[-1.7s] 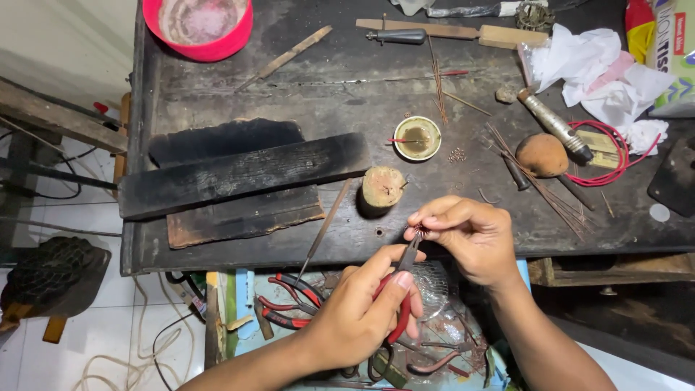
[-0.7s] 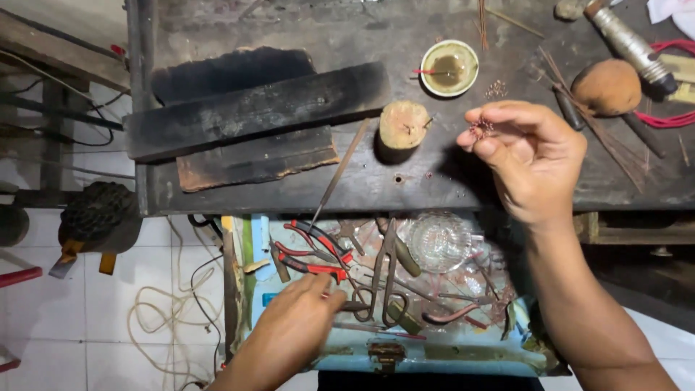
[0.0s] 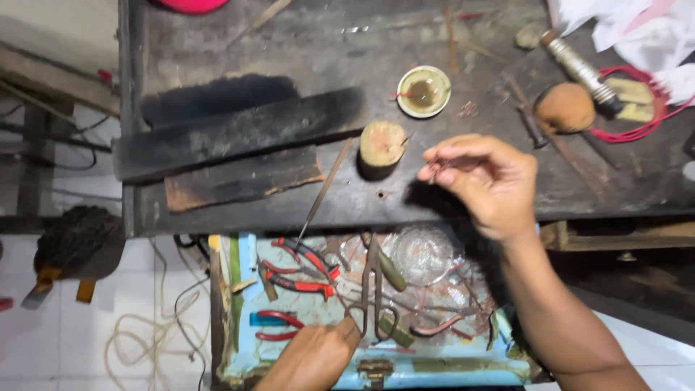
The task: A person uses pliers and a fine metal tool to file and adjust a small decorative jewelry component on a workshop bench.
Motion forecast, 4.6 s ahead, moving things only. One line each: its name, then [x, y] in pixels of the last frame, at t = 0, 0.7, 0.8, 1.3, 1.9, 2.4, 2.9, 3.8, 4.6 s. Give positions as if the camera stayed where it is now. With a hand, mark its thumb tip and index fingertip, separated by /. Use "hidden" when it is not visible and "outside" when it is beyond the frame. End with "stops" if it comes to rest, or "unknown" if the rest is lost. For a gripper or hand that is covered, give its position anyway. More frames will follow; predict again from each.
small copper wire ornament: [437, 169] [436, 167] [434, 167] [425, 179] [417, 186] [417, 191] [418, 199] [422, 193] [427, 195]
red-handled needle file: [375, 344] [374, 231] [378, 226] [387, 247] [382, 250] [390, 247] [391, 262] [391, 258] [398, 258]
left hand: [339, 352]/[348, 346] [393, 200]/[398, 190] [392, 213]/[398, 191] [410, 236]/[404, 225] [408, 230]/[400, 223] [410, 232]/[400, 228] [410, 246]/[404, 240] [410, 244]/[401, 237] [417, 246]/[408, 239]
right hand: [438, 176]/[445, 158] [438, 176]/[445, 162] [434, 178]/[442, 165] [424, 191]/[441, 186] [417, 194]/[434, 189] [419, 195]/[439, 196] [422, 204]/[427, 196] [428, 198]/[433, 189] [428, 198]/[449, 202]

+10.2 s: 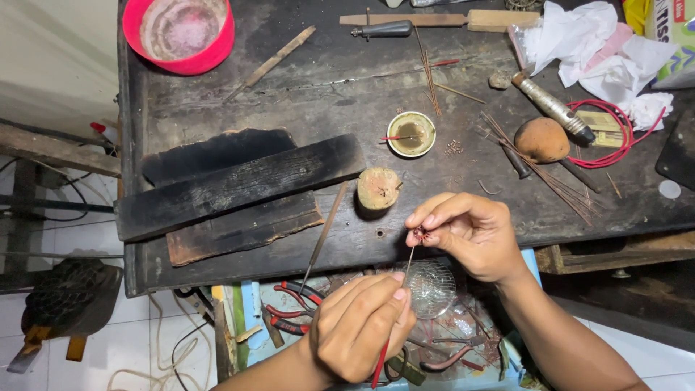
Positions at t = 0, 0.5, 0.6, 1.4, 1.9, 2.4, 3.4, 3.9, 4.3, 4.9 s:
left hand: [408, 299]/[401, 295] [408, 298]/[402, 295] [409, 298]/[402, 295] [412, 294]/[403, 289] [410, 294]/[401, 293] [416, 311]/[406, 305] [410, 297]/[402, 295] [409, 294]/[401, 294] [416, 313]/[407, 305] [409, 297]/[402, 294]
right hand: [426, 239]/[430, 228] [423, 242]/[426, 228] [424, 242]/[429, 223] [420, 245]/[430, 233] [424, 246]/[437, 239] [420, 243]/[428, 231] [418, 246]/[422, 231] [420, 247]/[428, 239] [421, 241]/[423, 230] [420, 246]/[427, 242]

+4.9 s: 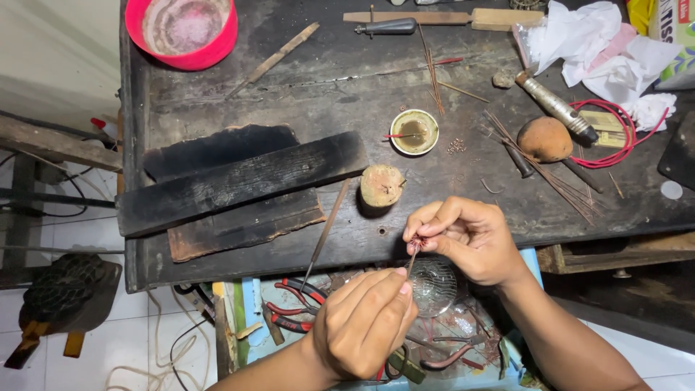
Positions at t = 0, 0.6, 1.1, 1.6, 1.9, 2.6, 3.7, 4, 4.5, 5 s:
right hand: [423, 243]/[430, 239] [424, 246]/[428, 243] [421, 240]/[415, 228] [419, 244]/[422, 235] [420, 245]/[429, 243] [420, 246]/[432, 246] [423, 248]/[430, 236] [425, 247]/[430, 235] [427, 241]/[437, 240] [426, 238]/[435, 240]

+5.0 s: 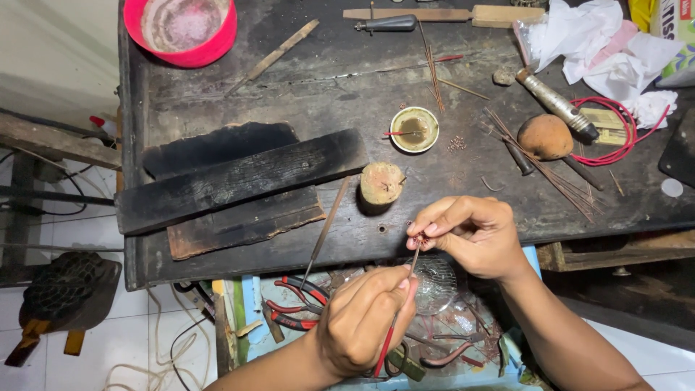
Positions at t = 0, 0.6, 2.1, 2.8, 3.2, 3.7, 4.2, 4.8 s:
left hand: [416, 287]/[403, 295] [416, 284]/[402, 290] [411, 294]/[410, 279] [407, 296]/[405, 284] [408, 294]/[405, 283] [416, 316]/[412, 301] [412, 305]/[408, 292] [409, 298]/[407, 283]
right hand: [426, 235]/[436, 237] [425, 231]/[435, 234] [423, 235]/[430, 225] [430, 240]/[439, 234] [431, 240]/[439, 234] [428, 242]/[434, 224] [425, 241]/[431, 226] [424, 237]/[424, 226]

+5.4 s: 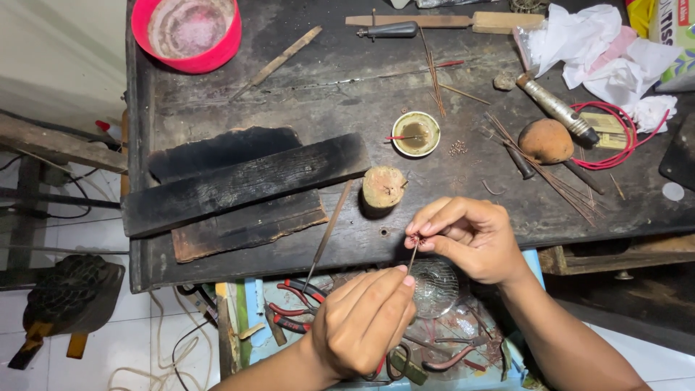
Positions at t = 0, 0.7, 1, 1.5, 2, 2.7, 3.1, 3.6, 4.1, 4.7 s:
red-handled needle file: [399, 305] [398, 313] [402, 318] [400, 309] [399, 309] [398, 309] [398, 308] [398, 308] [399, 305] [407, 318]
left hand: [412, 296]/[408, 282] [411, 303]/[407, 289] [417, 312]/[413, 297] [411, 302]/[409, 290] [411, 301]/[409, 289] [411, 301]/[409, 288] [409, 299]/[407, 287] [409, 298]/[408, 286] [410, 297]/[408, 285] [423, 320]/[423, 303]
right hand: [421, 246]/[429, 236] [427, 250]/[433, 242] [426, 240]/[428, 227] [424, 241]/[425, 225] [424, 241]/[425, 219] [422, 238]/[418, 220] [424, 237]/[419, 220] [422, 234]/[413, 217] [421, 236]/[413, 222] [424, 234]/[421, 218]

